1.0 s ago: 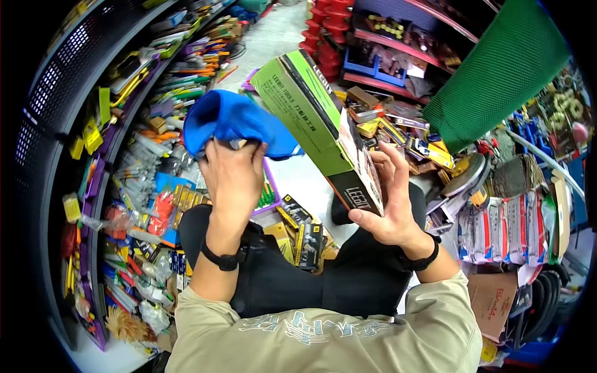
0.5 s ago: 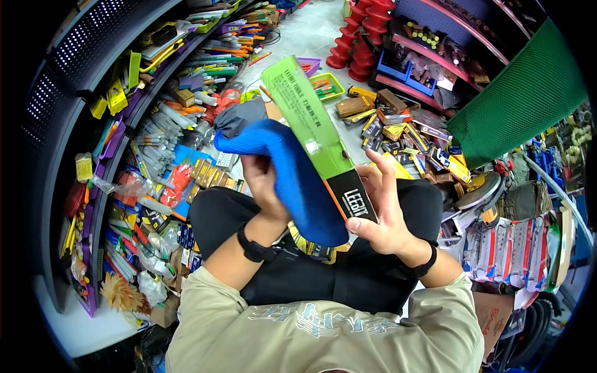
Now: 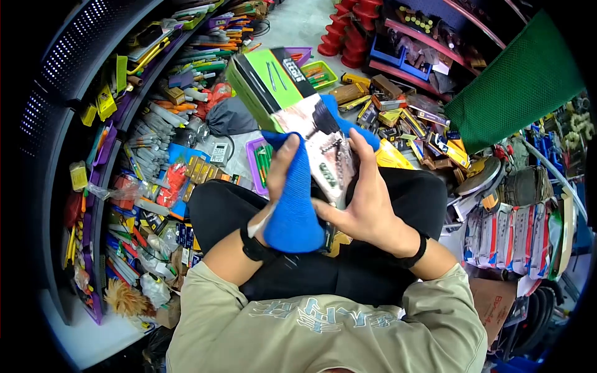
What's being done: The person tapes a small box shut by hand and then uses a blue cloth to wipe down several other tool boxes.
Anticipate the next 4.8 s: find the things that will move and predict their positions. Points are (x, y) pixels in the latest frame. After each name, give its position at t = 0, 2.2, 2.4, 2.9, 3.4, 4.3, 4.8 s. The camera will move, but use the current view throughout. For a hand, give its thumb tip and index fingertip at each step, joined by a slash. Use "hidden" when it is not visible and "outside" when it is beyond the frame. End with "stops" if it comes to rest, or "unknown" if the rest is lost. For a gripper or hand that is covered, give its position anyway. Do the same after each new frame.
blue cloth: (296, 200) (328, 133) (339, 147) (387, 146) (374, 145) (347, 156) (338, 156)
green and black tool box: (294, 121) (317, 199) (325, 190) (327, 168) (329, 182) (328, 196) (333, 190)
left hand: (284, 127)/(337, 126) (330, 169)/(329, 139) (328, 178)/(334, 158) (295, 150)/(318, 141) (311, 141)/(331, 159) (317, 169)/(336, 174) (317, 177)/(336, 181)
right hand: (313, 200)/(356, 128) (328, 164)/(336, 123) (348, 148)/(352, 122) (427, 147)/(386, 123) (343, 157)/(344, 143) (346, 157)/(333, 154) (357, 147)/(331, 149)

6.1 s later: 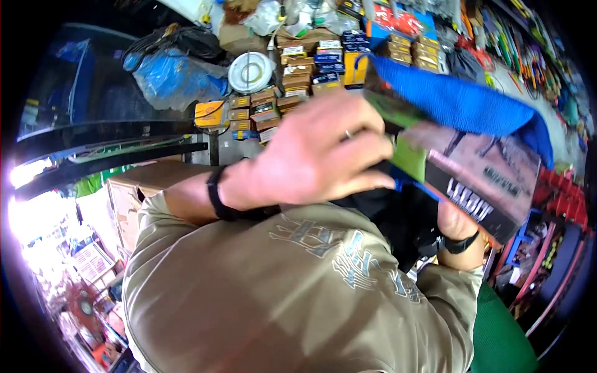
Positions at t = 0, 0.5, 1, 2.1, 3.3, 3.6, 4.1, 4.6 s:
blue cloth: (462, 104) (440, 144) (456, 131) (455, 131) (453, 148) (451, 148) (452, 138) (468, 158)
green and black tool box: (462, 168) (425, 202) (417, 177) (256, 108) (275, 157) (273, 159) (258, 154) (248, 143)
left hand: (378, 180)/(376, 147) (337, 188)/(331, 158) (339, 165)/(335, 125) (243, 126)/(232, 97) (272, 168)/(268, 152) (264, 160)/(265, 148) (249, 155)/(244, 147) (241, 141)/(229, 131)
right hand: (502, 190)/(486, 157) (486, 167)/(461, 133) (488, 185)/(465, 149) (491, 132)/(466, 99) (485, 150)/(465, 119) (480, 141)/(460, 113) (481, 131)/(464, 107) (503, 165)/(491, 141)

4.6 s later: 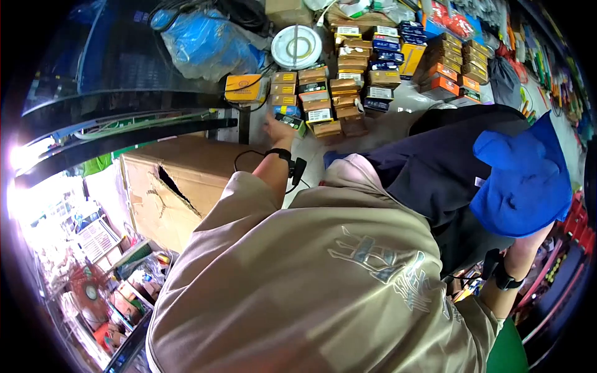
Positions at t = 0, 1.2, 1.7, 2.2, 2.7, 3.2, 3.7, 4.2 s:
blue cloth: (522, 177) (526, 283) (549, 254) (540, 246) (538, 245) (542, 251) (544, 248) (539, 240)
black and yellow tool box: hidden (498, 269) (498, 269) (491, 257) (496, 253) (510, 264) (545, 267) (543, 262)
left hand: (283, 121)/(269, 108) (518, 260)/(524, 262) (529, 262)/(533, 264) (533, 246)/(538, 247) (535, 243)/(539, 243) (538, 252)/(544, 252) (530, 270)/(539, 266) (530, 264)/(539, 258)
right hand: (549, 190)/(541, 166) (530, 310)/(540, 297) (510, 270)/(507, 270) (487, 260)/(483, 274) (490, 254)/(492, 263) (499, 273)/(503, 271) (519, 294)/(537, 288) (524, 288)/(536, 285)

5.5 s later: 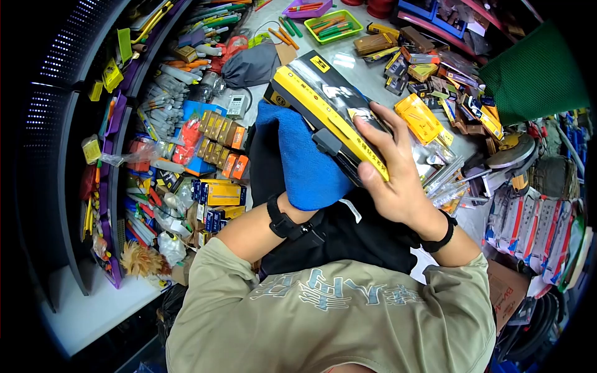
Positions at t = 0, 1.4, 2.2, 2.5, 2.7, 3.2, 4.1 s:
blue cloth: (303, 159) (322, 153) (328, 156) (328, 155) (335, 146) (320, 141) (318, 133)
black and yellow tool box: (331, 117) (352, 113) (360, 112) (358, 109) (364, 104) (354, 98) (374, 124)
left hand: (350, 134)/(354, 111) (355, 135)/(350, 104) (365, 133)/(356, 96) (365, 122)/(357, 92) (380, 125)/(362, 82) (365, 120)/(351, 84) (348, 131)/(344, 107)
right hand: (361, 163)/(357, 120) (359, 122)/(381, 72) (357, 109)/(369, 57) (358, 108)/(368, 58) (370, 102)/(377, 54) (346, 109)/(363, 56) (352, 111)/(379, 80)

